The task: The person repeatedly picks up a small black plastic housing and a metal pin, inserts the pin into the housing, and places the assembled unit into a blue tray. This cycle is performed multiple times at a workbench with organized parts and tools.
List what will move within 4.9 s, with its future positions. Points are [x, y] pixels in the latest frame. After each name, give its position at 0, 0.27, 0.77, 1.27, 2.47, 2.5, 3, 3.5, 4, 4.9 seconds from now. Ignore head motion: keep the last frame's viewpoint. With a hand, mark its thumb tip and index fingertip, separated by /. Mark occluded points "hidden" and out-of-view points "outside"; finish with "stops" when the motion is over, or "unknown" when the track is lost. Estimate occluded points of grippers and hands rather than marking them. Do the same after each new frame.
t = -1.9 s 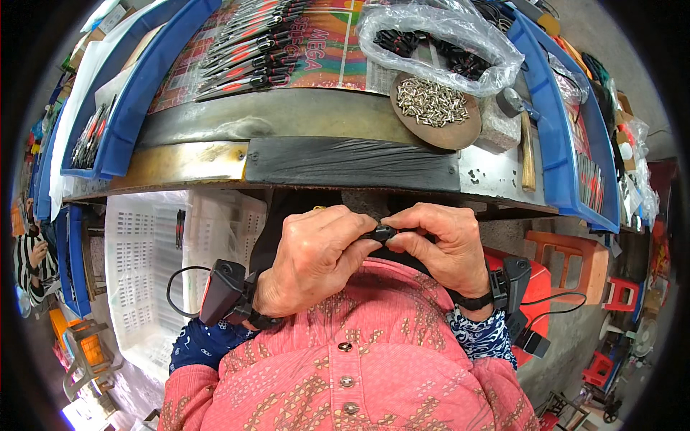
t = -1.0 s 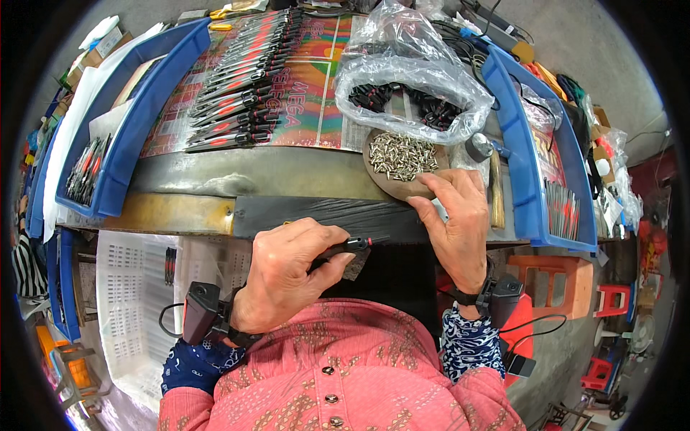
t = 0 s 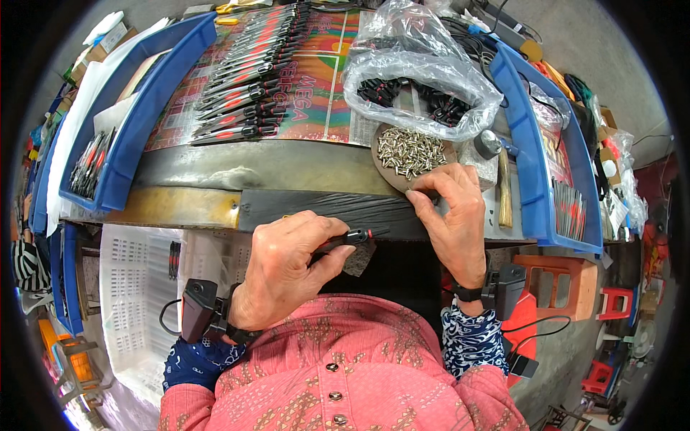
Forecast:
black and red drawing compass: [340, 239] [338, 241] [353, 251] [358, 258] [366, 253] [366, 253] [363, 242] [350, 229] [349, 233] [357, 248]
small metal pin: [410, 191] [413, 194] [388, 236] [375, 248] [368, 244] [368, 245] hidden hidden hidden hidden
small metal pin: hidden hidden hidden hidden hidden hidden hidden [409, 191] [416, 195] [372, 244]
right hand: [414, 195]/[422, 190] [421, 196]/[424, 190] [393, 237]/[399, 230] [377, 251]/[382, 242] [378, 244]/[372, 239] [376, 244]/[370, 242] [417, 216]/[421, 200] [416, 201]/[416, 184] [425, 198]/[424, 190] [375, 247]/[384, 237]

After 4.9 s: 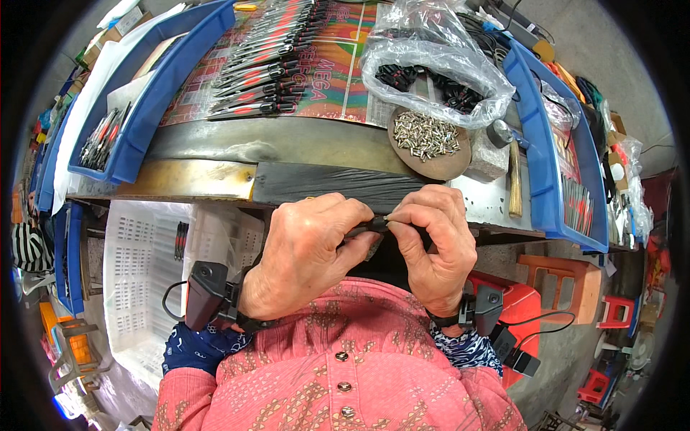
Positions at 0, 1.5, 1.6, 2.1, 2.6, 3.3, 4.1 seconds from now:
right hand: [389, 224]/[398, 213] [383, 213]/[374, 217] [383, 215]/[376, 219] [386, 212]/[378, 219] [385, 216]/[379, 220] [388, 220]/[379, 224] [393, 211]/[375, 218]

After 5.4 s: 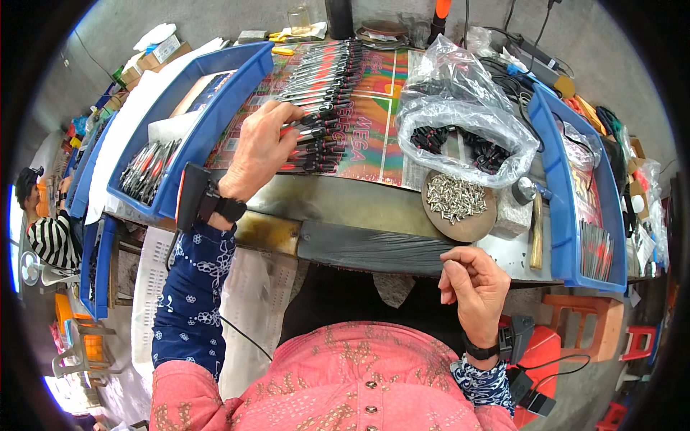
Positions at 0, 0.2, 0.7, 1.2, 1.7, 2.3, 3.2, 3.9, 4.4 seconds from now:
grey and red compass leg: hidden hidden hidden hidden hidden hidden [142, 148] [238, 147] [316, 190]
grey and red compass leg: hidden hidden hidden hidden hidden hidden hidden [581, 240] [601, 250]
left hand: [293, 129]/[298, 113] [302, 125]/[308, 110] [309, 124]/[316, 108] [275, 141]/[281, 131] [171, 146]/[169, 142] [166, 151]/[158, 151] [139, 146]/[139, 135] [237, 155]/[241, 141] [312, 203]/[317, 186]
right hand: [449, 264]/[443, 256] [447, 266]/[444, 258] [447, 266]/[443, 260] [456, 261]/[450, 257] [455, 256]/[449, 255] [485, 262]/[481, 261] [587, 226]/[584, 216] [581, 238]/[583, 233] [596, 250]/[602, 252]

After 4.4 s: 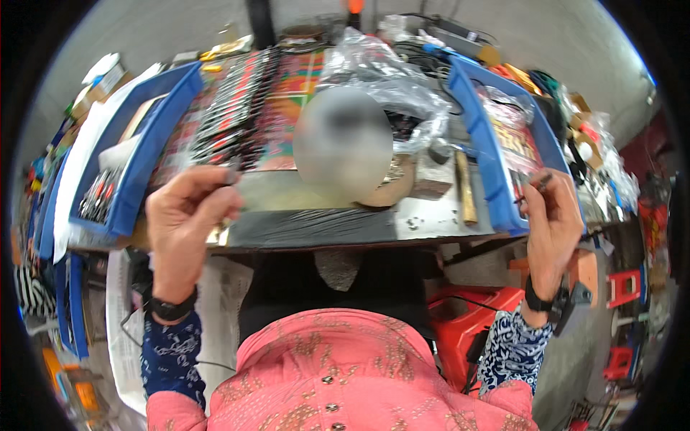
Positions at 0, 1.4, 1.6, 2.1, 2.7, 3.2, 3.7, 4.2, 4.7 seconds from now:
grey and red compass leg: [230, 180] [320, 258] [322, 257] [323, 256] [318, 206] [312, 161] [314, 158] [307, 247] [313, 210]
grey and red compass leg: [536, 187] [333, 262] [333, 262] [333, 263] [326, 207] [321, 162] [322, 157] [312, 252] [316, 214]
left hand: [227, 192]/[230, 176] [321, 257]/[323, 254] [324, 257]/[324, 253] [323, 256]/[325, 254] [317, 189]/[323, 191] [315, 134]/[318, 136] [318, 134]/[319, 135] [319, 234]/[326, 224] [325, 222]/[321, 199]
right hand: [531, 189]/[537, 189] [324, 275]/[321, 229] [325, 275]/[322, 229] [326, 274]/[321, 229] [315, 214]/[312, 176] [307, 156]/[306, 125] [309, 154]/[308, 132] [337, 217]/[332, 204] [334, 204]/[333, 190]

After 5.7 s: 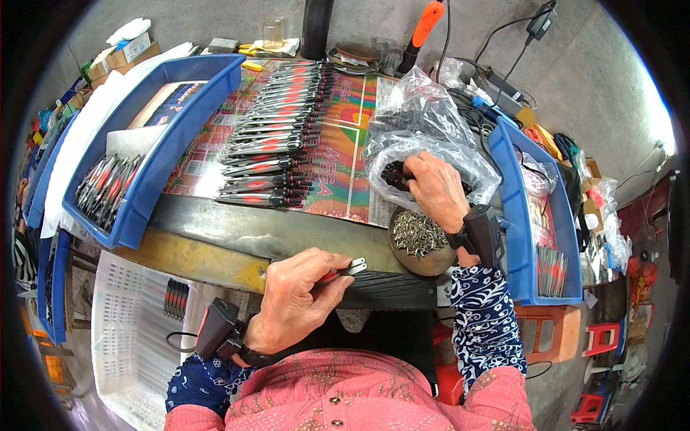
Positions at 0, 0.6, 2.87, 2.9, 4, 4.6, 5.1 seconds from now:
grey and red compass leg: [337, 270] [341, 281] [354, 333] [353, 334] [355, 319] [346, 305] [351, 311]
grey and red compass leg: [341, 275] [343, 285] [357, 336] [356, 336] [356, 322] [348, 308] [352, 314]
small black plastic housing: hidden [429, 208] [377, 330] [376, 330] [377, 316] [368, 302] [372, 308]
left hand: [347, 279]/[348, 261] [351, 290]/[351, 274] [359, 337]/[365, 324] [359, 338]/[365, 325] [360, 323]/[364, 310] [352, 310]/[356, 296] [360, 319]/[359, 305]
right hand: [413, 180]/[410, 173] [431, 218]/[431, 204] [379, 334]/[377, 319] [379, 335]/[377, 321] [420, 290]/[425, 272] [416, 275]/[422, 257] [422, 271]/[424, 265]

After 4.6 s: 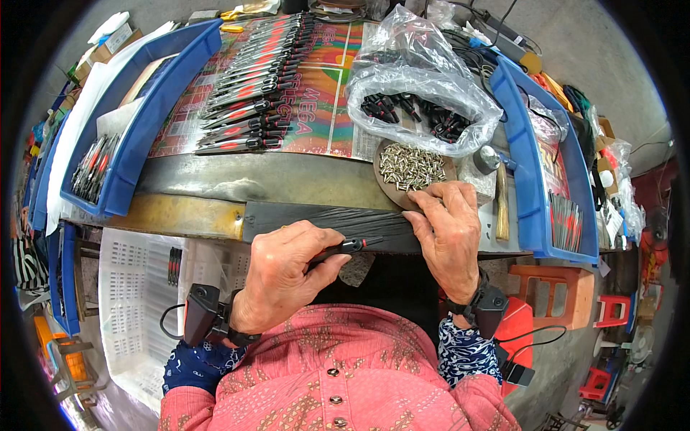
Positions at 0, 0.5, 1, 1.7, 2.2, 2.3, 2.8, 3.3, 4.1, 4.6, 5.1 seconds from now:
grey and red compass leg: [330, 249] [334, 256] [344, 270] [353, 267] [354, 267] [355, 267] [356, 267] [356, 268] [345, 249] [338, 237] [338, 246]
grey and red compass leg: [332, 253] [336, 260] [346, 273] [355, 270] [356, 270] [358, 270] [358, 270] [358, 271] [347, 252] [340, 240] [340, 249]
small black plastic housing: [354, 246] [358, 252] [363, 266] [362, 267] [363, 265] [363, 265] [363, 271] [368, 266] [364, 253] [353, 234] [358, 240]
small metal pin: hidden [411, 209] [371, 259] [365, 260] [365, 256] [365, 257] [363, 264] hidden hidden hidden hidden
left hand: [337, 255]/[340, 239] [346, 265]/[342, 248] [352, 278]/[351, 260] [347, 280]/[350, 262] [346, 276]/[350, 260] [347, 276]/[351, 261] [348, 282]/[353, 265] [348, 277]/[353, 260] [351, 266]/[354, 251] [340, 248]/[339, 230] [346, 255]/[341, 239]
right hand: [412, 216]/[416, 195] [417, 211]/[418, 204] [377, 262]/[381, 253] [375, 263]/[375, 255] [372, 263]/[368, 255] [372, 261]/[363, 255] [371, 266]/[366, 266] [369, 266]/[366, 256] [375, 248]/[373, 244] [408, 212]/[411, 191] [417, 213]/[418, 206]

